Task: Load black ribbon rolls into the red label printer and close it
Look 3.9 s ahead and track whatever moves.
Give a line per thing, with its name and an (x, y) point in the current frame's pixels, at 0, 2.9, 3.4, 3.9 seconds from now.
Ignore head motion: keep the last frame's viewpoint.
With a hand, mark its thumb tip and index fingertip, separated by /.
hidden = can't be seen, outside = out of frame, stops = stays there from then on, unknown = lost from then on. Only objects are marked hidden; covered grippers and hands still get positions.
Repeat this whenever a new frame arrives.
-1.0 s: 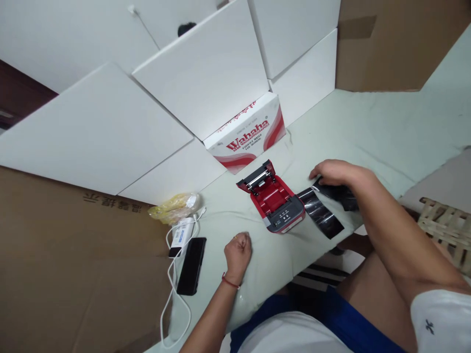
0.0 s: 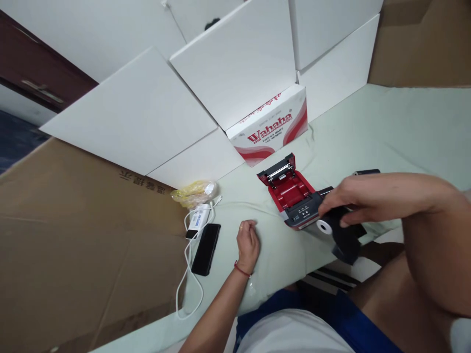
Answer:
left hand: (249, 227)/(256, 227) (291, 219)/(277, 201) (288, 220)/(275, 201) (253, 247)/(254, 248)

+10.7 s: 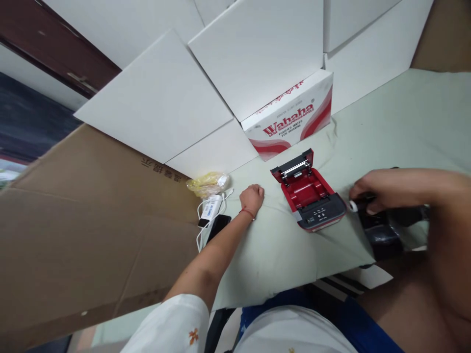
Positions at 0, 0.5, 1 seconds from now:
smooth black ribbon roll: (366, 208) (309, 196) (305, 191)
right hand: (357, 206)/(350, 205) (313, 192)/(303, 194) (301, 190)/(296, 191)

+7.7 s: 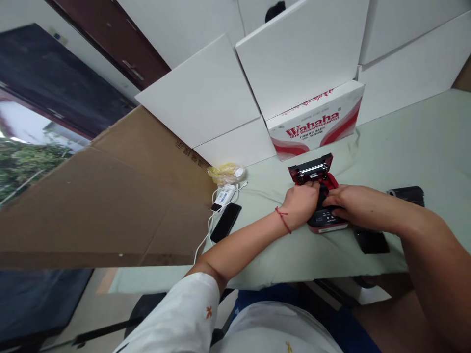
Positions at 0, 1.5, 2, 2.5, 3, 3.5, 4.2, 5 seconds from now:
smooth black ribbon roll: (322, 194) (319, 197) (319, 197) (319, 197) (319, 197) (324, 196) (392, 177) (371, 211)
left hand: (313, 192)/(316, 188) (282, 190)/(290, 159) (288, 207)/(314, 190) (293, 212)/(309, 197) (310, 212)/(300, 197) (311, 214)/(299, 201) stops

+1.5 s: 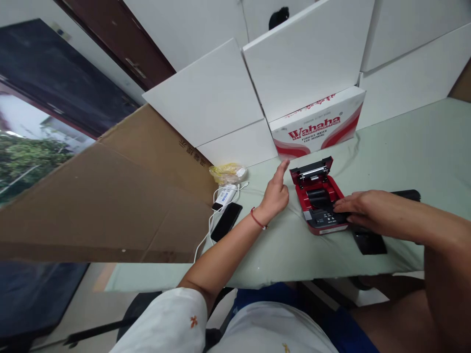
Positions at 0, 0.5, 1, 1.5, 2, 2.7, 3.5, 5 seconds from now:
red label printer: hidden (323, 203) (325, 201) (320, 197) (320, 197) (323, 195) (325, 197) (316, 191)
smooth black ribbon roll: (318, 196) (318, 196) (319, 197) (320, 197) (325, 196) (390, 178) (369, 211) (369, 211)
wrinkled black ribbon roll: (407, 196) (407, 196) (407, 196) (407, 196) (407, 196) (407, 196) (409, 205) (323, 197)
left hand: (284, 190)/(292, 160) (290, 206)/(315, 190) (295, 212)/(310, 197) (311, 212)/(300, 197) (312, 214)/(300, 201) (311, 214)/(302, 202) (312, 216)/(301, 202) (310, 245)/(334, 230)

